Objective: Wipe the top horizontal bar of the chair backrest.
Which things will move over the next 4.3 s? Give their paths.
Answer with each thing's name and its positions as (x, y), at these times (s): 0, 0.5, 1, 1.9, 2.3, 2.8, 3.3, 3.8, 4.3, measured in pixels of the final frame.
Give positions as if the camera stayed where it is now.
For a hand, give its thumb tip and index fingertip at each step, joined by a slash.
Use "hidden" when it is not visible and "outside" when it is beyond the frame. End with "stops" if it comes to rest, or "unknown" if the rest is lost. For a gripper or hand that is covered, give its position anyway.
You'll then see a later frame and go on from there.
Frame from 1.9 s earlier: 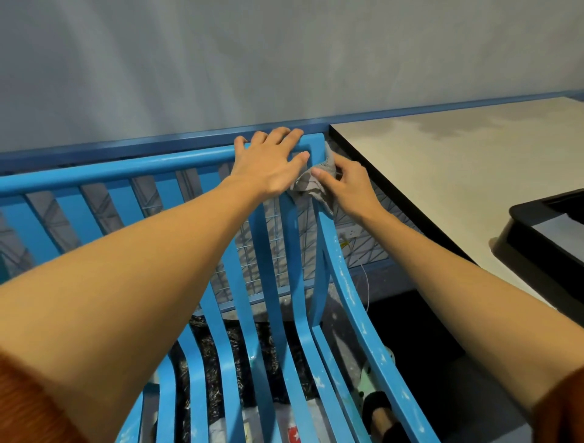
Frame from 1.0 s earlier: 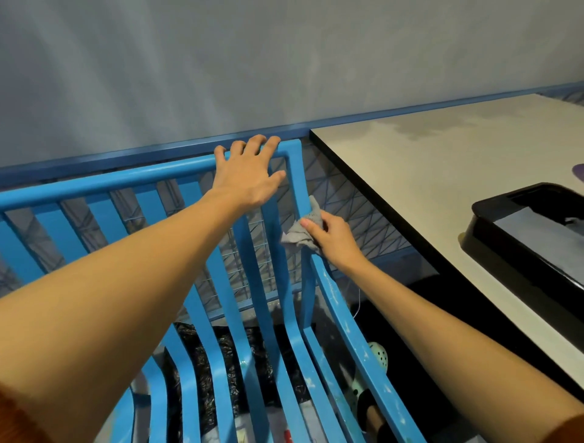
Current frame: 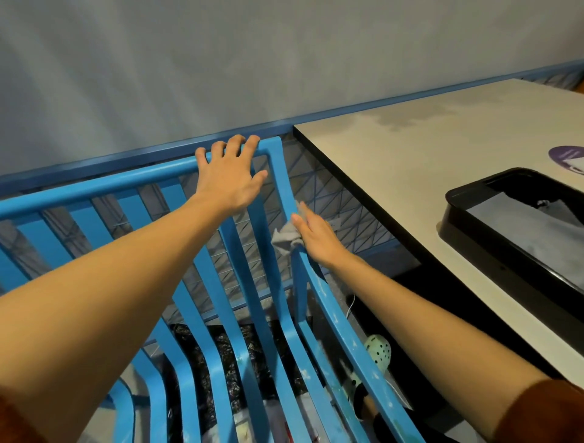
grey cleaning cloth: (287, 237) (306, 267) (283, 208) (289, 236) (305, 266) (306, 277) (318, 309) (339, 343) (347, 354)
left hand: (264, 166)/(254, 134) (269, 170)/(255, 134) (271, 169)/(255, 134) (271, 172)/(256, 135) (269, 174)/(255, 133) (277, 255)/(296, 218) (291, 299)/(321, 258) (300, 337)/(330, 289) (304, 331)/(328, 291)
right hand: (291, 213)/(295, 200) (299, 254)/(302, 231) (281, 211)/(285, 183) (289, 223)/(293, 204) (302, 258)/(301, 245) (305, 262)/(307, 245) (319, 292)/(312, 289) (336, 322)/(328, 324) (341, 335)/(334, 345)

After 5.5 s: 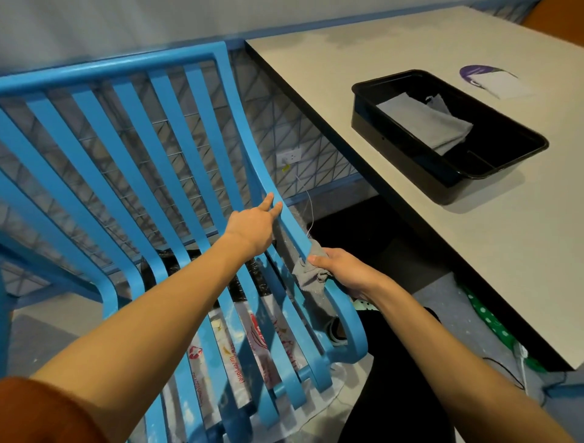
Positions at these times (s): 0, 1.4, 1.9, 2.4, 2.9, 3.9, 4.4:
grey cleaning cloth: (311, 271) (314, 269) (343, 316) (297, 245) (349, 321) (288, 246) (255, 307)
left hand: (261, 225)/(280, 196) (257, 230)/(281, 199) (258, 232)/(281, 200) (258, 232)/(280, 200) (258, 232)/(281, 199) (285, 245)/(288, 233) (236, 301)/(232, 297)
right hand: (308, 256)/(300, 263) (314, 289)/(316, 261) (343, 347)/(346, 308) (303, 262)/(302, 237) (355, 351)/(357, 314) (302, 253)/(300, 232) (281, 303)/(277, 294)

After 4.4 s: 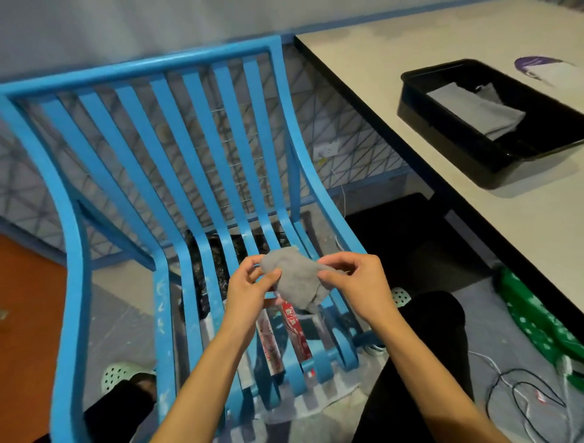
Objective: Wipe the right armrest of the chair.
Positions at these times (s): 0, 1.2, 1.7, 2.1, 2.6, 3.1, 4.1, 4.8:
grey cleaning cloth: (296, 276) (333, 265) (350, 257) (342, 236) (300, 169) (312, 201) (363, 266) (318, 189)
left hand: (278, 269)/(275, 265) (269, 230)/(280, 244) (330, 229)/(330, 227) (338, 259)/(339, 248) (316, 256)/(323, 252) (330, 259)/(340, 254) (356, 272)/(355, 262) (324, 197)/(324, 190)
right hand: (320, 274)/(317, 265) (414, 252)/(403, 234) (385, 258)/(389, 241) (345, 243)/(350, 247) (303, 167)/(309, 174) (314, 195)/(317, 213) (362, 266)/(359, 269) (322, 199)/(315, 197)

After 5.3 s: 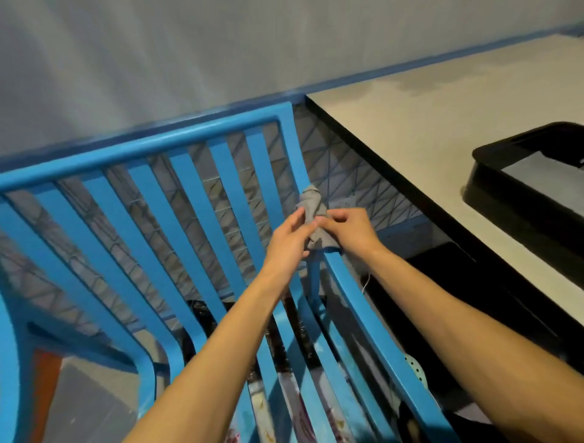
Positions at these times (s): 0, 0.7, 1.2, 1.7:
grey cleaning cloth: (316, 216) (376, 329) (421, 418) (416, 434)
left hand: (316, 220)/(303, 205) (384, 363)/(376, 333) outside outside
right hand: (319, 221)/(316, 225) (385, 342)/(374, 336) (439, 418)/(424, 410) (432, 442)/(416, 434)

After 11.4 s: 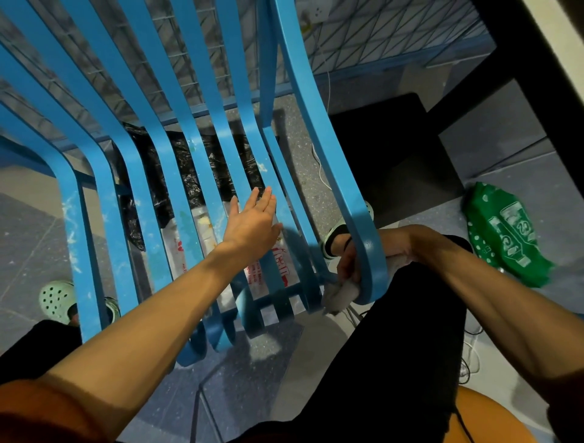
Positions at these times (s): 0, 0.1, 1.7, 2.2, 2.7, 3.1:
grey cleaning cloth: (343, 294) (337, 289) hidden hidden hidden (294, 70)
left hand: (280, 220)/(273, 191) (280, 220)/(273, 191) (252, 176)/(231, 143) (251, 179)/(229, 150) (242, 172)/(223, 142) (189, 204)/(187, 192)

